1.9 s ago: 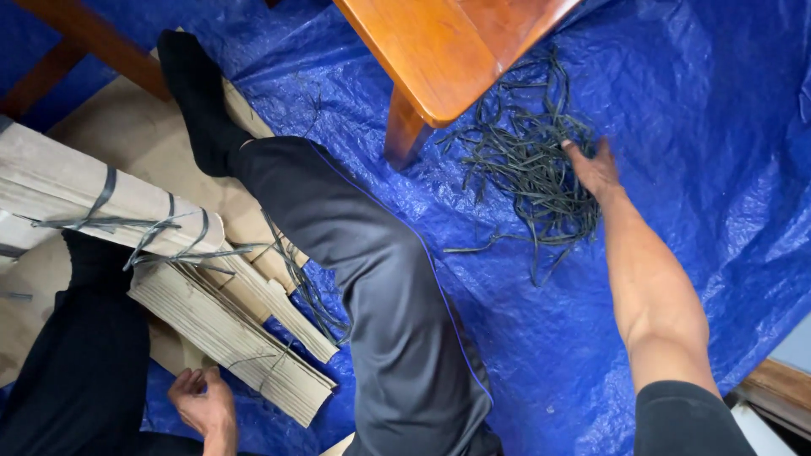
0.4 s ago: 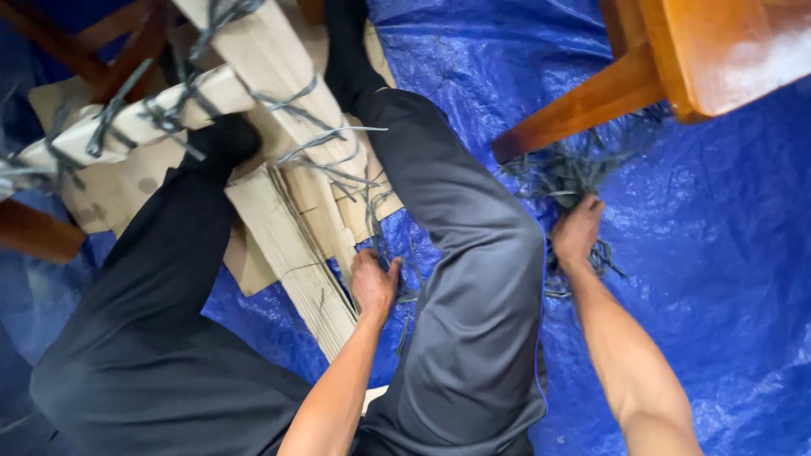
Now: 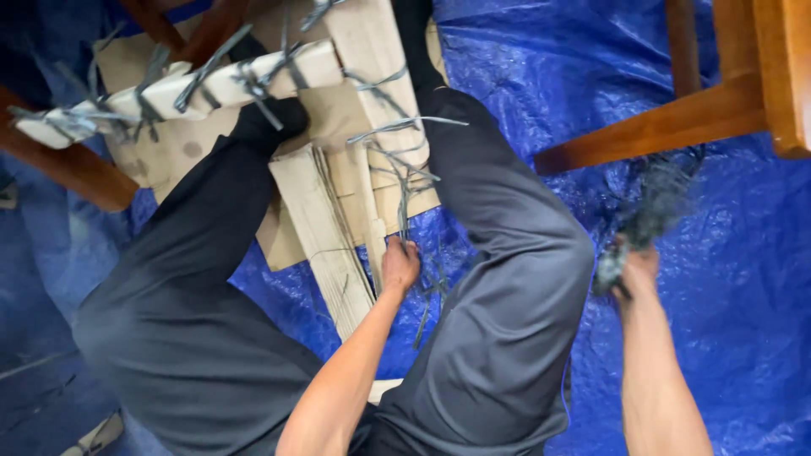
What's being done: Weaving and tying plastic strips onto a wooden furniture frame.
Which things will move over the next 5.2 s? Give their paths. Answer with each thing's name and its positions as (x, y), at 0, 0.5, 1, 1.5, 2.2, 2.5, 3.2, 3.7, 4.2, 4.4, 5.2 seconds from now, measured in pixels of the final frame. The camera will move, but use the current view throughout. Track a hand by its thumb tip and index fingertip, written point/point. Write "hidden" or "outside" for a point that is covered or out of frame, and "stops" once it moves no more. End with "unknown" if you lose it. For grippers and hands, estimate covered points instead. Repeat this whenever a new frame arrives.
large tangled pile of gray plastic strips: (646, 218) (699, 300) (444, 298) (398, 226) (377, 259) stops
small bunch of loose gray plastic strips: (405, 228) (210, 255) (228, 271) (234, 294) stops
aligned bundle of gray plastic strips: hidden hidden hidden hidden hidden hidden (633, 283) (392, 258) (375, 252) (353, 265) (334, 263)
left hand: (411, 243)/(404, 246) (233, 245)/(239, 251) (258, 267)/(258, 274) (285, 277)/(246, 291) (269, 281)/(229, 284) (270, 282)/(232, 280) (426, 229)/(424, 227) (371, 281)/(368, 263) (366, 290)/(368, 276) (350, 263)/(354, 249) (315, 235)/(335, 246)
right hand: (614, 238)/(622, 233) (736, 238)/(719, 252) (427, 307)/(435, 292) (412, 245)/(425, 228) (604, 273)/(605, 269) (527, 290)/(544, 278) (641, 285)/(639, 291) (399, 241)/(385, 246) (390, 236)/(378, 244) (361, 255)/(360, 256) (339, 274)/(345, 275)

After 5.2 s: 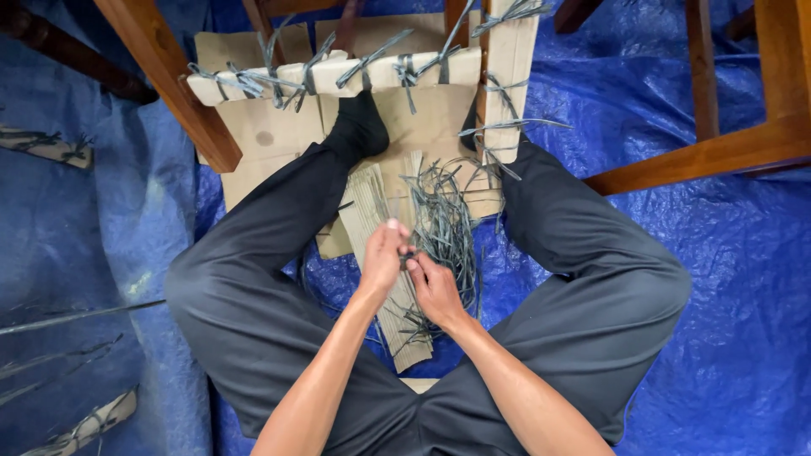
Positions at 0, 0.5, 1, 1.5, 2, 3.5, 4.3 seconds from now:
aligned bundle of gray plastic strips: (405, 251) (362, 271) (383, 212) (429, 210) (404, 191) (352, 192) (370, 198)
left hand: (392, 222)/(406, 236) (362, 254)/(374, 268) (403, 216)/(391, 215) (435, 220)/(439, 215) (420, 190)/(427, 189) (368, 197)/(362, 195) (381, 177)/(393, 188)
right hand: (413, 260)/(413, 263) (479, 225)/(493, 211) (489, 231)/(489, 239) (456, 213)/(451, 213) (458, 198)/(451, 187) (495, 134)/(478, 145) (466, 190)/(448, 202)

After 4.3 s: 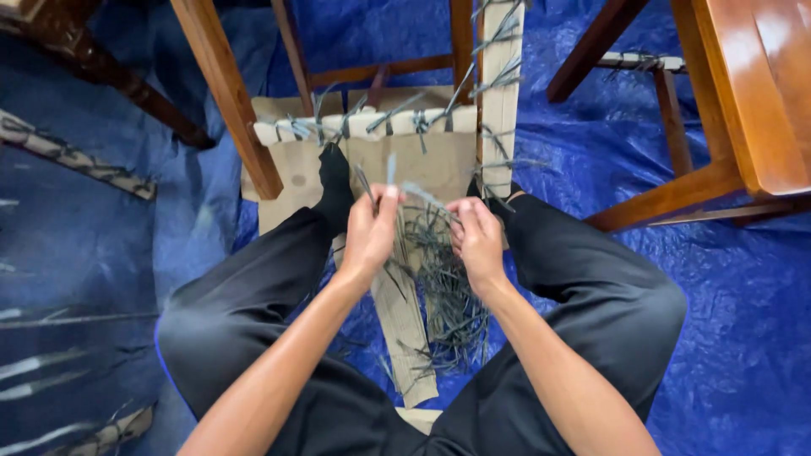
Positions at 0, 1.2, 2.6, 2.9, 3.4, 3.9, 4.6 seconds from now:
aligned bundle of gray plastic strips: (383, 209) (416, 208) (346, 198) (369, 206) (404, 220) (374, 210) (372, 209)
left hand: (393, 191)/(402, 202) (434, 215)/(444, 222) (357, 172)/(356, 199) (385, 192)/(381, 214) (416, 212)/(422, 230) (379, 201)/(390, 222) (387, 192)/(386, 213)
right hand: (463, 203)/(448, 213) (430, 209)/(435, 181) (436, 236)/(433, 240) (446, 231)/(453, 226) (429, 233)/(423, 235) (558, 216)/(580, 208) (457, 226)/(460, 224)

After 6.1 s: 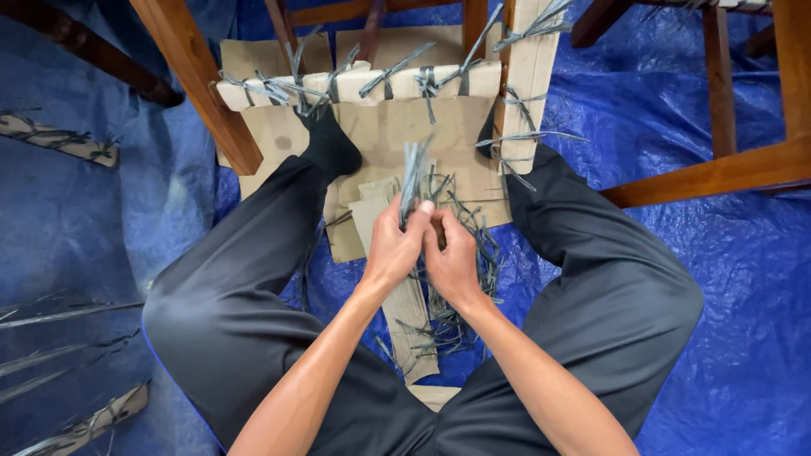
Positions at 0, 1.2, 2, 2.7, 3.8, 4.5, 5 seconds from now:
aligned bundle of gray plastic strips: (411, 203) (362, 198) (405, 202) (299, 190) (394, 202) (307, 190) (349, 194)
left hand: (430, 206)/(428, 211) (370, 187)/(380, 209) (423, 207)/(425, 230) (295, 177)/(323, 204) (420, 205)/(421, 221) (310, 174)/(332, 201) (355, 182)/(371, 209)
right hand: (425, 222)/(421, 214) (453, 211)/(458, 212) (424, 212)/(426, 210) (447, 237)/(444, 221) (412, 237)/(410, 240) (465, 235)/(471, 231) (486, 222)/(487, 228)

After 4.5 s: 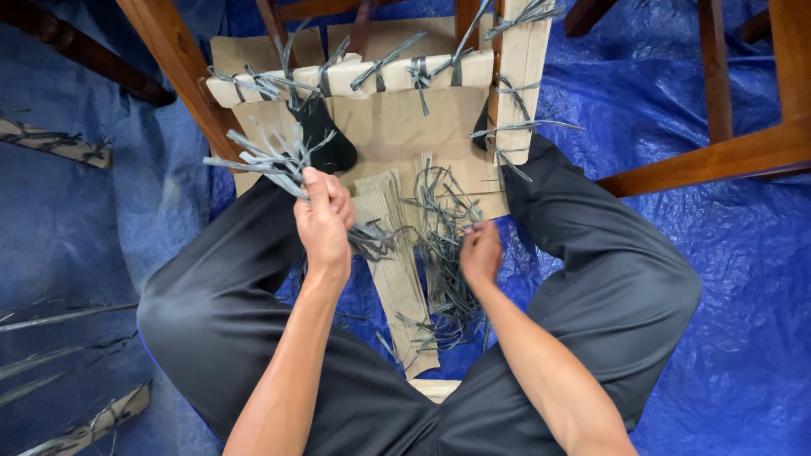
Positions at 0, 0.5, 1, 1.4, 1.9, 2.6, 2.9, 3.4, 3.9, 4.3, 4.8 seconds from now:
aligned bundle of gray plastic strips: (304, 187) (347, 191) (400, 191) (368, 174) (275, 202) (230, 200) (246, 206) (172, 222) (160, 223) (181, 222) (211, 215)
left hand: (307, 172)/(330, 198) (353, 179)/(370, 206) (422, 216)/(417, 204) (393, 188)/(405, 210) (253, 166)/(284, 190) (184, 158)/(222, 187) (202, 153)/(224, 195) (45, 172)/(105, 214) (23, 181)/(95, 222) (92, 171)/(144, 227) (151, 167)/(182, 220)
right hand: (466, 231)/(472, 226) (487, 218)/(489, 223) (430, 190)/(418, 187) (402, 213)/(393, 197) (425, 258)/(426, 244) (423, 249)/(434, 200) (376, 283)/(345, 250) (446, 225)/(443, 230) (484, 229)/(482, 234) (393, 217)/(382, 215) (335, 241)/(321, 276)

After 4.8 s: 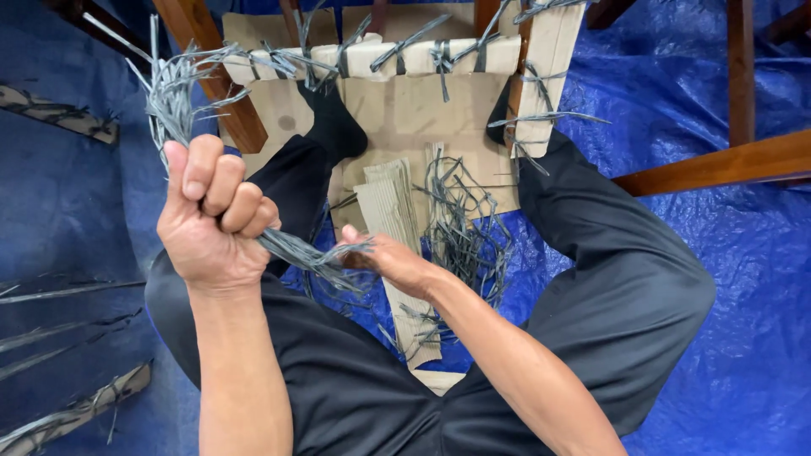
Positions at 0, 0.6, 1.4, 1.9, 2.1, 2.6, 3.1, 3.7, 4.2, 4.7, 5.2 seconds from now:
aligned bundle of gray plastic strips: (222, 196) (231, 196) (182, 190) (296, 186) (324, 192) (357, 192) (428, 192) (372, 171) (365, 170) (436, 193) (339, 179)
left hand: (163, 142)/(194, 199) (170, 136)/(195, 182) (83, 141)/(126, 188) (279, 150)/(297, 184) (323, 156)/(337, 190) (369, 173)/(377, 203) (451, 208)/(436, 202) (395, 177)/(394, 206) (383, 169)/(383, 203) (434, 216)/(430, 203) (362, 188)/(365, 193)
right hand: (345, 229)/(328, 264) (383, 201)/(373, 215) (464, 226)/(458, 225) (485, 219)/(499, 214) (490, 216)/(495, 218) (482, 214)/(485, 217) (454, 197)/(449, 196) (477, 195)/(480, 196) (484, 195)/(486, 196) (453, 210)/(455, 211) (493, 229)/(505, 223)

